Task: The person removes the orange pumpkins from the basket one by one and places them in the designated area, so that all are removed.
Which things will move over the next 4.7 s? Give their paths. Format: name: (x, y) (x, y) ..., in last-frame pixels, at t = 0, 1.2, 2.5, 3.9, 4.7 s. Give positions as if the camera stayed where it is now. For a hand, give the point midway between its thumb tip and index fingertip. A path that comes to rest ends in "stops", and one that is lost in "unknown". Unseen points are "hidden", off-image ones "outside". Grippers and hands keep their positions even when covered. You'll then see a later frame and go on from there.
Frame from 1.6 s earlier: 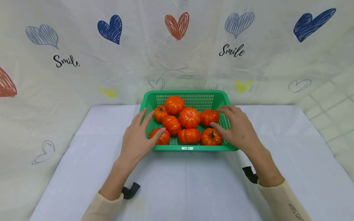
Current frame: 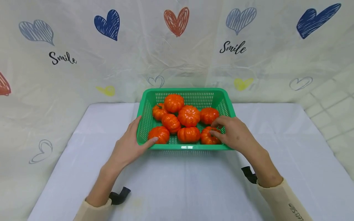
small orange pumpkin: (211, 136) (211, 129) (222, 113) (249, 103) (250, 102)
right hand: (216, 132) (219, 129) (231, 108) (261, 95) (261, 94)

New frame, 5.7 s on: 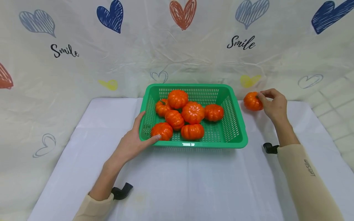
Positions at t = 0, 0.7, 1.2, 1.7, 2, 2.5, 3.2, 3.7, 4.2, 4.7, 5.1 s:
right hand: (265, 93) (262, 93) (262, 94) (269, 90) (268, 88) (257, 87) (233, 93) (224, 99) (219, 106) (215, 110) (214, 111)

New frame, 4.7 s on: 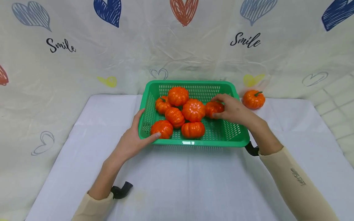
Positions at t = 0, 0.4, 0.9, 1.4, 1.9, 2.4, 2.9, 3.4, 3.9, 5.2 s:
small orange pumpkin: (214, 109) (214, 109) (211, 111) (211, 106) (219, 96) (224, 94) (227, 95) (231, 93) (238, 92) (260, 95)
right hand: (216, 109) (215, 110) (213, 112) (214, 108) (219, 95) (228, 92) (232, 91) (236, 90) (243, 89) (269, 93)

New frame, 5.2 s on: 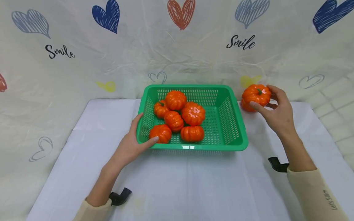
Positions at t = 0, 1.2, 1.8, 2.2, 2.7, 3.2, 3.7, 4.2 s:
small orange pumpkin: (257, 96) (276, 94) (278, 97) (275, 100) (273, 103) stops
right hand: (265, 93) (289, 93) (291, 96) (289, 99) (288, 100) (289, 100) (295, 95) (293, 91)

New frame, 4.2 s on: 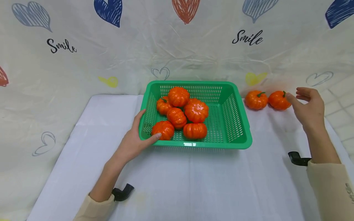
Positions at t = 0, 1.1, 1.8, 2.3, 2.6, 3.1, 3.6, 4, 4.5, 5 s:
right hand: (300, 89) (262, 94) (242, 99) (229, 104) (222, 108) (213, 112) (207, 114) (204, 111) (205, 112) (206, 108)

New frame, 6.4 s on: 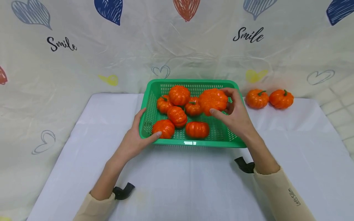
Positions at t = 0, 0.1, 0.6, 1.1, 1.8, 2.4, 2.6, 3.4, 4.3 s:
small orange pumpkin: (213, 102) (216, 101) (224, 101) (241, 99) (266, 98) (271, 104) (270, 106) (266, 114) (264, 116)
right hand: (220, 99) (221, 97) (227, 100) (244, 96) (270, 95) (273, 102) (272, 105) (269, 113) (269, 114)

